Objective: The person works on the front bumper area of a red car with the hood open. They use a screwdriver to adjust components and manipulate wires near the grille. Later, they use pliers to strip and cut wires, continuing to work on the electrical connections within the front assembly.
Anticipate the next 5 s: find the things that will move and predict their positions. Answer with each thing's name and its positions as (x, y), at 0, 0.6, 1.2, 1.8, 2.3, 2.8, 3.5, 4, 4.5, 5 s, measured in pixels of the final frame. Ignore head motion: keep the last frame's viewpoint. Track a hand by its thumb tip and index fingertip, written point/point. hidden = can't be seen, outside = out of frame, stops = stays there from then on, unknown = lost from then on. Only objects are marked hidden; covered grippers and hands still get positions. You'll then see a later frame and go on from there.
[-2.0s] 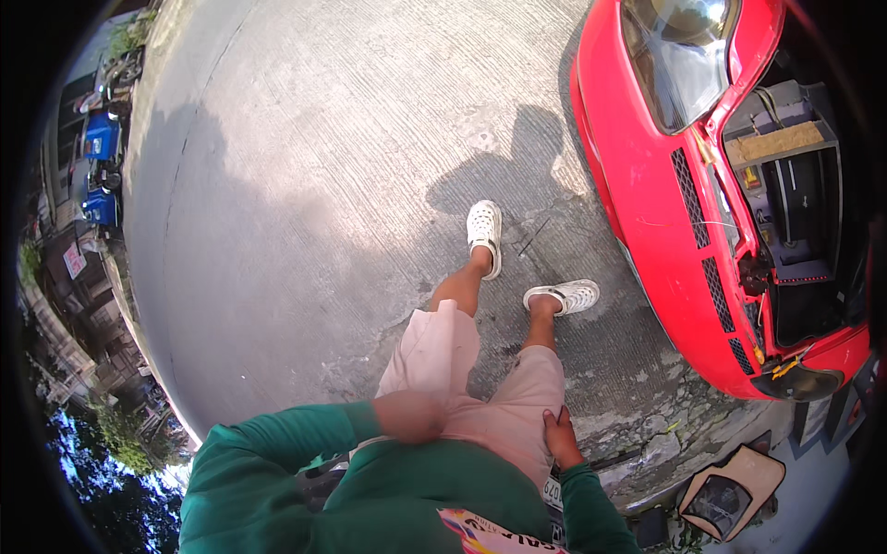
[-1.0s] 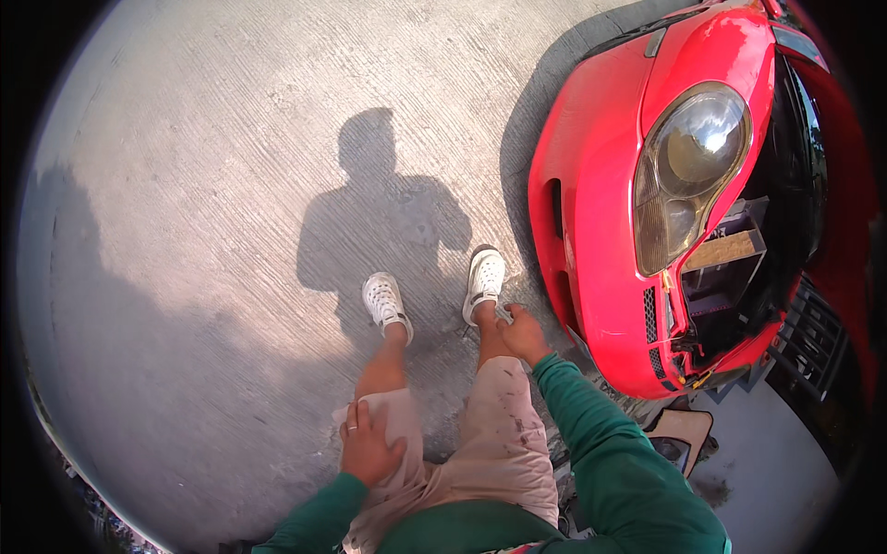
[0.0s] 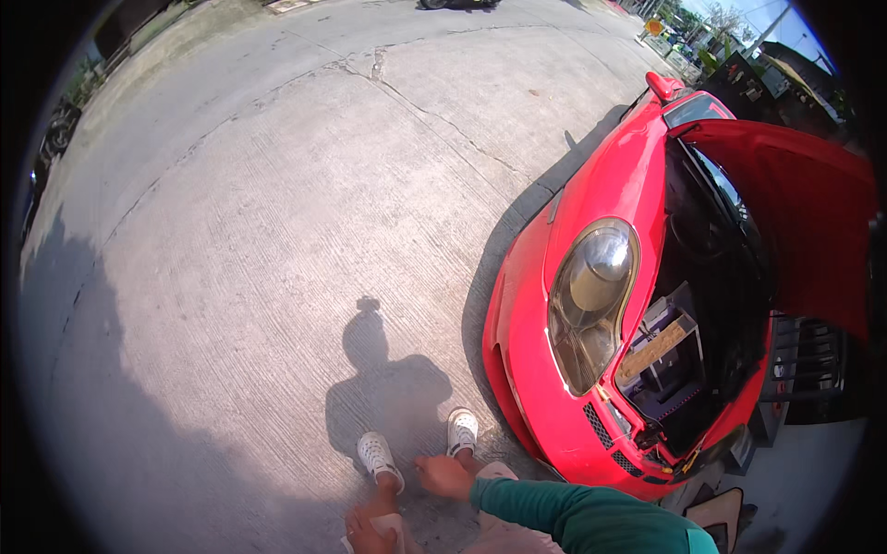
long thin dark wire: hidden hidden outside outside outside outside outside outside outside (796, 499)
left hand: (391, 529)/(363, 510) outside outside unknown
right hand: (419, 472)/(417, 467) (656, 540)/(648, 537) outside outside outside unknown

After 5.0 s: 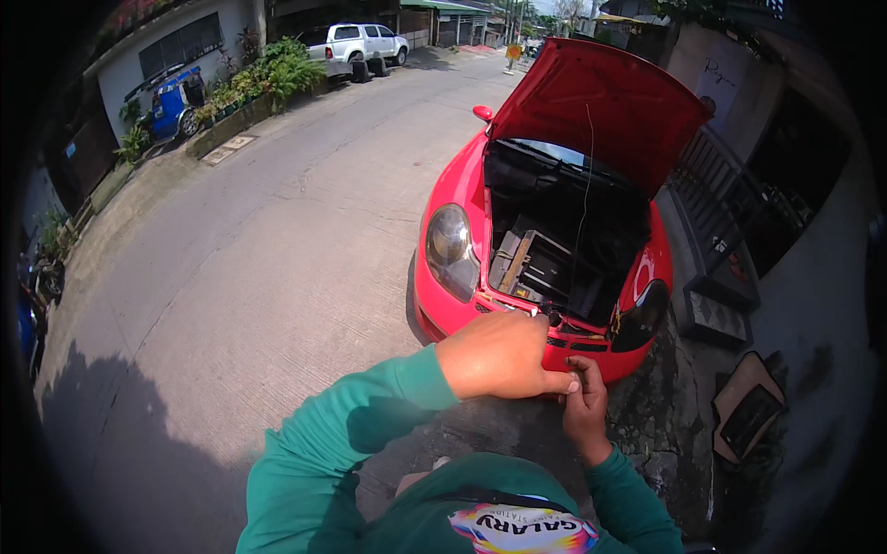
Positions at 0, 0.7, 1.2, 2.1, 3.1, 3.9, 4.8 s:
long thin dark wire: (583, 222) hidden hidden (479, 280) (504, 299) (513, 330) (499, 317)
left hand: (569, 380)/(534, 334) (393, 493)/(392, 497) (403, 480)/(406, 482) (457, 305)/(451, 306) (487, 339)/(483, 331) (496, 351)/(492, 339) (482, 348)/(476, 338)
right hand: (572, 373)/(567, 362) (544, 510)/(541, 518) (556, 504)/(548, 508) (545, 321)/(550, 305) (543, 322)/(546, 312) stops

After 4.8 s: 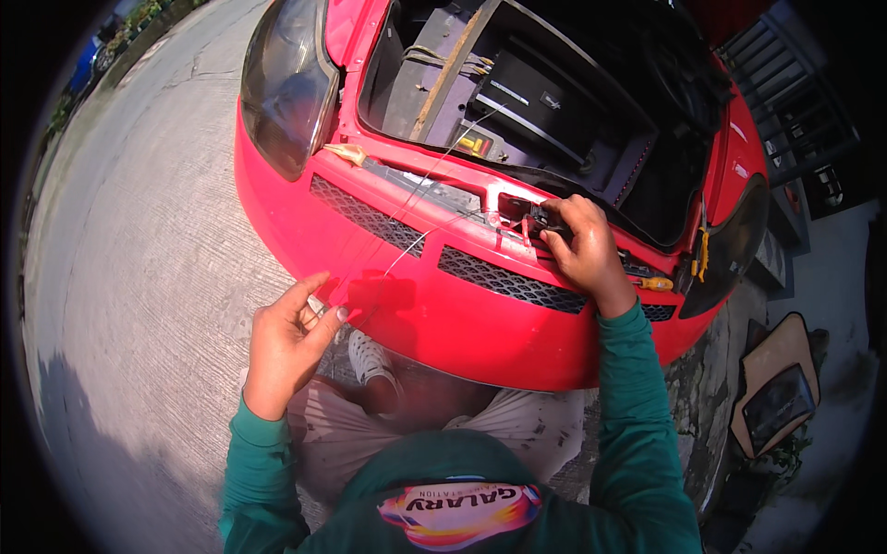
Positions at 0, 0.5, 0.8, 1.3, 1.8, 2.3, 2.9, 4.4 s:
long thin dark wire: (402, 211) (432, 232) (410, 218) (528, 241) (544, 228) (539, 166) (563, 138) (586, 226)
black hood latch with red lever: (543, 222) (556, 214) (559, 217) (562, 225) (587, 201) (575, 183) (573, 179) (578, 255)
left hand: (339, 316)/(327, 280) (397, 286)/(382, 260) (373, 264)/(365, 263) (432, 310)/(426, 328) (428, 298)/(421, 320) (449, 208)/(425, 234) (477, 172)/(454, 198) (482, 252)/(466, 269)
right hand: (549, 235)/(550, 210) (553, 225)/(556, 199) (554, 227)/(555, 202) (553, 231)/(554, 202) (596, 208)/(601, 183) (580, 183)/(585, 172) (595, 166)/(582, 160) (593, 273)/(586, 230)

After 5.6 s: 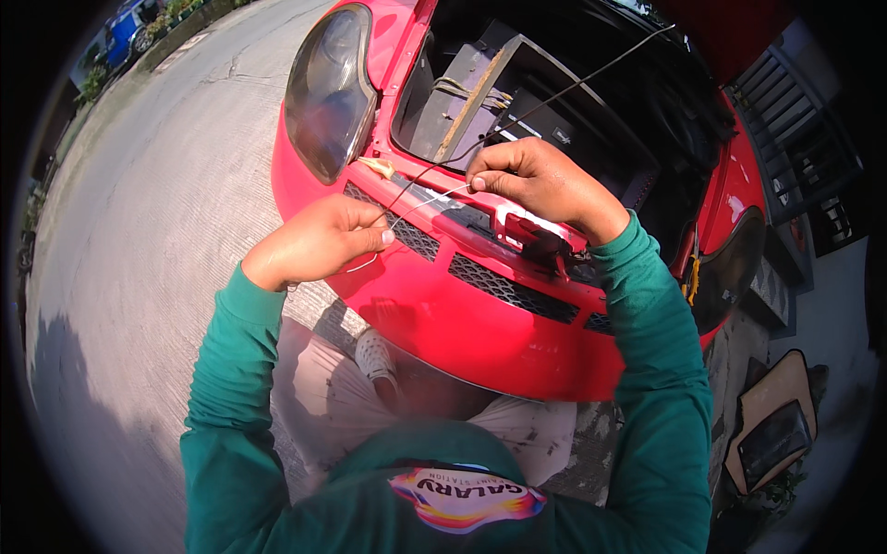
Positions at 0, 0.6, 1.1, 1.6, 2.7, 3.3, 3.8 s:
long thin dark wire: (450, 161) (434, 164) (427, 132) (241, 258) (165, 244) (257, 205) (250, 221)
silver latch cable: (441, 195) (443, 212) (516, 225) (562, 209) (563, 206) stops
left hand: (393, 239)/(380, 253) (389, 241)/(380, 251) (361, 243)/(353, 237) (234, 284)/(217, 272) (243, 216)/(209, 235) (241, 213)/(203, 224) (239, 226)/(200, 231)
right hand: (473, 185)/(472, 188) (485, 194)/(475, 188) (520, 191)/(513, 187) (617, 202)/(603, 195) stops

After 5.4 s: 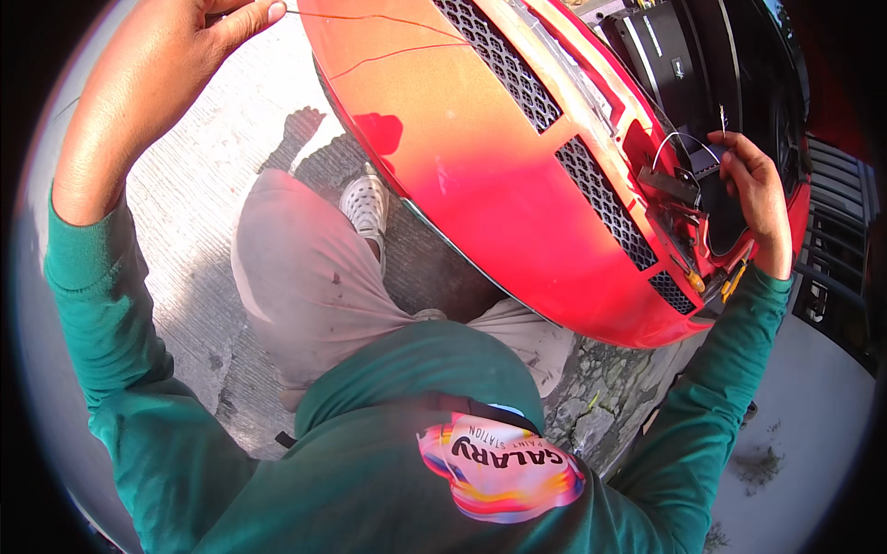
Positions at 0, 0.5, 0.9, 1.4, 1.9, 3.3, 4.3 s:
long thin dark wire: (308, 14) hidden hidden hidden hidden (292, 44) (327, 41)
silver latch cable: (682, 134) (663, 118) (666, 136) (669, 122) (672, 109) (690, 139) (672, 120)
left hand: (280, 11)/(221, 36) (284, 1)/(282, 8) unknown
right hand: (725, 156)/(709, 139) (691, 134)/(678, 136) (683, 135)/(673, 138) (677, 139)/(668, 141) (670, 140)/(664, 140) (621, 154)/(608, 158) (593, 158)/(598, 168)

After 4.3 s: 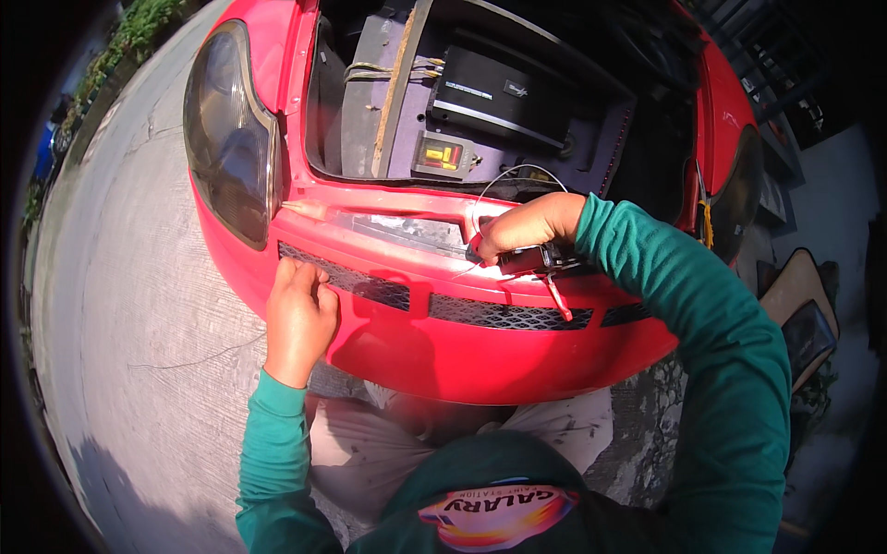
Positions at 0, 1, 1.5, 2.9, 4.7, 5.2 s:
long thin dark wire: (252, 339) (245, 345) (247, 341) (255, 336) (222, 314) (223, 316)
silver latch cable: (524, 166) (514, 170) (531, 163) (536, 133) (534, 176) (537, 172)
left hand: (319, 287)/(319, 281) (324, 289)/(323, 283) (339, 279)/(340, 274) (332, 281)/(332, 274) (500, 196)/(505, 189) (503, 198)/(508, 187)
right hand: (484, 266)/(495, 268) (492, 269)/(508, 269) (510, 259)/(519, 259) (521, 223)/(520, 214) (526, 207)/(539, 208) (541, 210)/(552, 212)

